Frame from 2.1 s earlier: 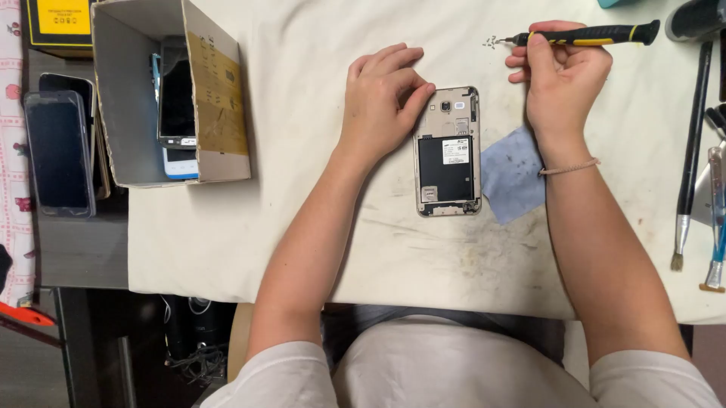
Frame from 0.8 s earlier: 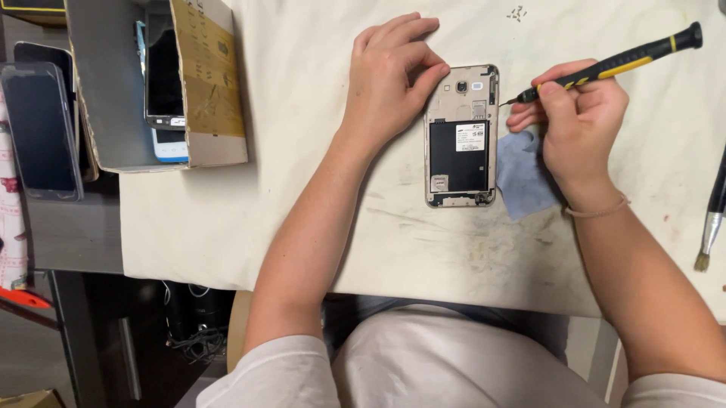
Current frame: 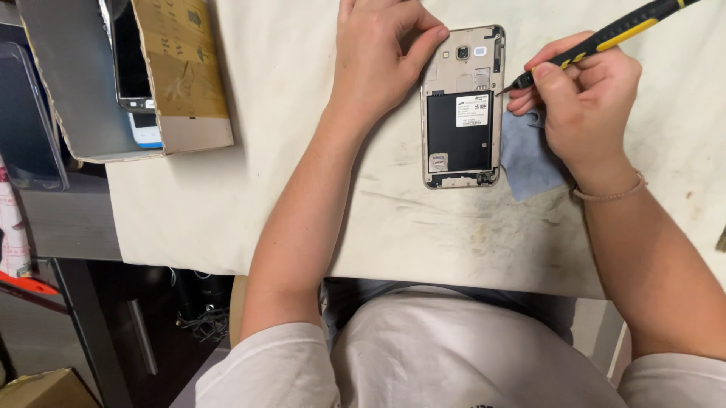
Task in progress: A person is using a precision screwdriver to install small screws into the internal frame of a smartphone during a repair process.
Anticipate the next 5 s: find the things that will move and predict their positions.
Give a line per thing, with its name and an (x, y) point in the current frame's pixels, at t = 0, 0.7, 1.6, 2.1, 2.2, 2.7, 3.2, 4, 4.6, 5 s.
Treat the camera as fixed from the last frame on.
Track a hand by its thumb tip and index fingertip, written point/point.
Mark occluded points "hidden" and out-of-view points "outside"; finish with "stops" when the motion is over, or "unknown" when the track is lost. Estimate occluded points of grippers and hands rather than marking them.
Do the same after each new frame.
black and yellow precision screwdriver: (601, 41) (588, 59) (594, 67) (567, 67) (559, 71) (565, 91) (606, 50) (603, 43) (602, 42) (595, 46)
left hand: (443, 27)/(431, 44) (443, 32)/(435, 43) (442, 32)/(434, 43) (461, 37)/(460, 3) (519, 79)/(545, 19) (555, 98)/(600, 93) (482, 28)/outside (459, 33)/(457, 41) (495, 93)/(494, 89) (492, 103)/(492, 103)
right hand: (541, 57)/(531, 71) (519, 79)/(515, 83) (526, 78)/(521, 84) (513, 85)/(512, 89) (513, 83)/(521, 92) (526, 78)/(538, 91) (525, 67)/(540, 65) (535, 58)/(539, 64) stops

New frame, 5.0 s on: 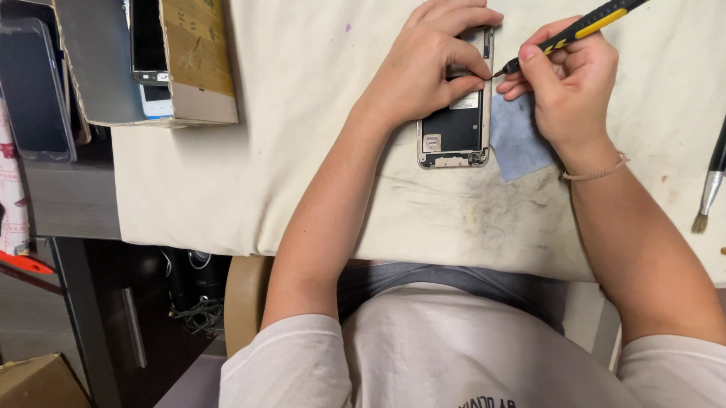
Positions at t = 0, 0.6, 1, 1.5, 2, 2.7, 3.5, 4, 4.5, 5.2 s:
black and yellow precision screwdriver: (579, 29) (578, 33) (574, 47) (576, 46) (578, 37) (577, 38) (575, 39) (579, 39) (559, 41) (553, 65)
left hand: (485, 85)/(485, 84) (474, 94)/(491, 52) (447, 50)/(465, 38) (448, 51)/(464, 38) (449, 51)/(464, 38) (448, 52)/(464, 40) (449, 51)/(465, 40) (450, 51)/(466, 38) (447, 53)/(465, 40) (548, 69)/(574, 25)
right hand: (523, 42)/(530, 48) (524, 42)/(530, 48) (507, 59)/(506, 64) (511, 56)/(512, 62) (525, 43)/(528, 52) (522, 46)/(525, 53) (519, 47)/(527, 54) (519, 49)/(525, 55) (497, 58)/(510, 63) (530, 62)/(537, 66)

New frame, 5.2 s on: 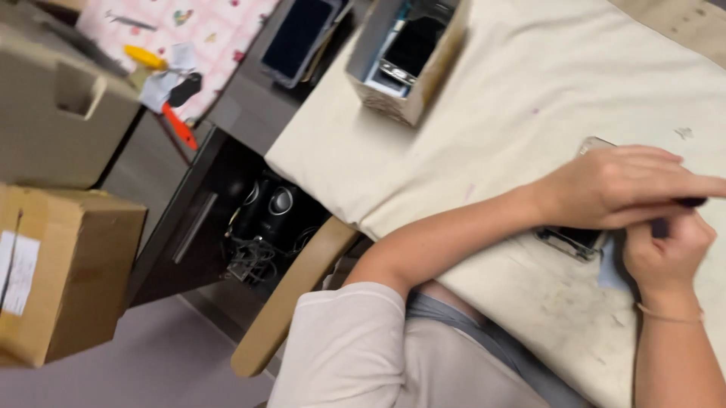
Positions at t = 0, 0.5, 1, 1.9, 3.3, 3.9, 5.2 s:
black and yellow precision screwdriver: (675, 213) (665, 226) (653, 231) (668, 226) (719, 200) (703, 185) (695, 230)
opened smartphone with exposed frame: (590, 202) (590, 202) (590, 202) (590, 202) (585, 205) (590, 187) (592, 170)
left hand: (681, 211)/(718, 190) (663, 206)/(683, 198) (670, 211)/(696, 210) (672, 207)/(698, 212) (615, 185)/(622, 156) (617, 153)/(612, 136) (608, 131)/(591, 130)

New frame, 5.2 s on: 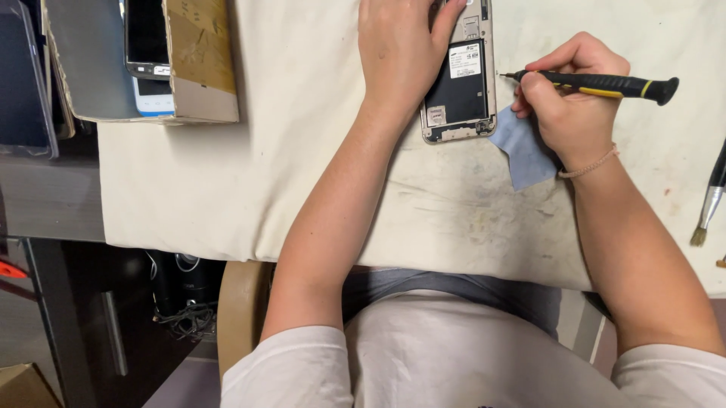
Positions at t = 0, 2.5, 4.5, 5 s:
black and yellow precision screwdriver: (590, 83) (594, 56) (574, 57) (563, 60)
tiny screw: (500, 75) (490, 92) stops
right hand: (530, 73)/(535, 77) (519, 77)/(519, 82) (514, 71)/(516, 74) (511, 71)/(515, 78)

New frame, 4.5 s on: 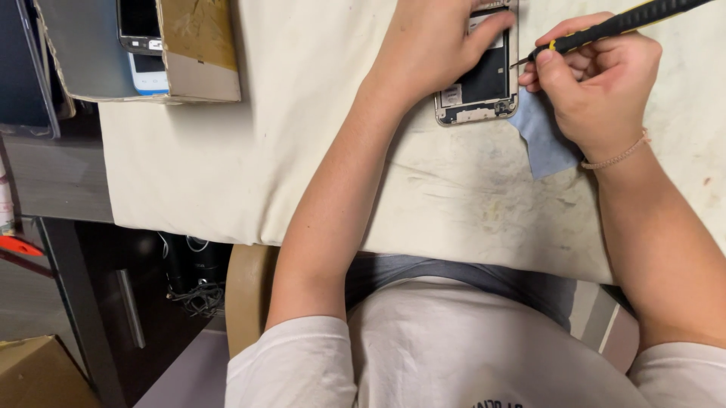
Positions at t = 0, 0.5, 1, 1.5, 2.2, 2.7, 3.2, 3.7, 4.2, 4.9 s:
black and yellow precision screwdriver: (613, 26) (599, 30) (613, 23) (626, 19) (644, 19) (628, 32) (558, 23) (561, 81) (566, 84) (573, 89)
tiny screw: (512, 66) (507, 70) (517, 57) (523, 53) (523, 46) (515, 70) hidden hidden hidden hidden
left hand: (508, 15)/(493, 12) (506, 70)/(517, 48) (523, 63)/(528, 57) (531, 55)/(517, 64) (517, 80)/outside (476, 38)/(502, 2) (559, 49)/outside (561, 62)/(612, 48) (587, 92)/(641, 84) (560, 78)/(610, 60)
right hand: (541, 43)/(543, 47) (537, 43)/(541, 51) (550, 30)/(556, 35) (561, 24)/(560, 31) (562, 24)/(569, 29) (539, 46)/(540, 56) (517, 53)/(548, 70) (518, 67)/(544, 16) (529, 63)/(530, 34) (525, 73)/(535, 31)

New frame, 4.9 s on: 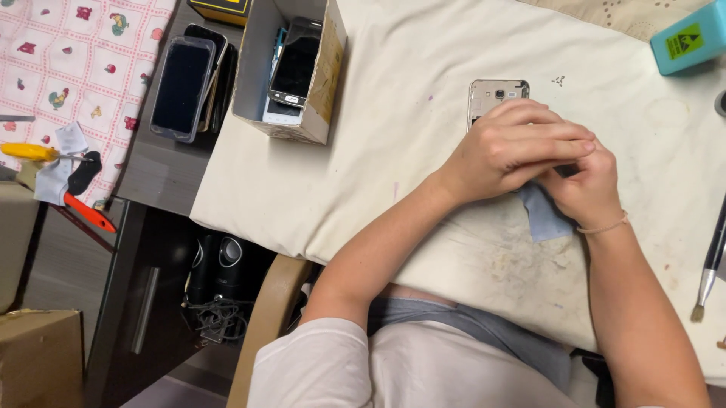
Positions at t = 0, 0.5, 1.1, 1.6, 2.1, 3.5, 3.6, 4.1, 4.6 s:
black and yellow precision screwdriver: (564, 170) (553, 167) (558, 169) (555, 147) (650, 69) (622, 96) (624, 105) (619, 118) (619, 119)
opened smartphone with exposed frame: (498, 133) (498, 133) (498, 133) (498, 133) (496, 119) (504, 90) (505, 89) (507, 97) (508, 99)
tiny screw: hidden hidden hidden hidden hidden (544, 98) (540, 109) (537, 123) (537, 123)
left hand: (555, 153)/(585, 149) (554, 140)/(573, 139) (559, 146)/(577, 145) (567, 152)/(590, 127) (494, 190)/(501, 87) (520, 146)/(501, 61) (520, 145)/(502, 63) (521, 145)/(499, 75) (522, 144)/(499, 76)
right hand: (531, 160)/(540, 136) (529, 160)/(528, 147) (528, 161)/(531, 144) (530, 151)/(537, 134) (598, 68)/(596, 68) (574, 94)/(569, 95) (568, 104)/(566, 104) (564, 118)/(561, 118) (566, 118)/(561, 119)

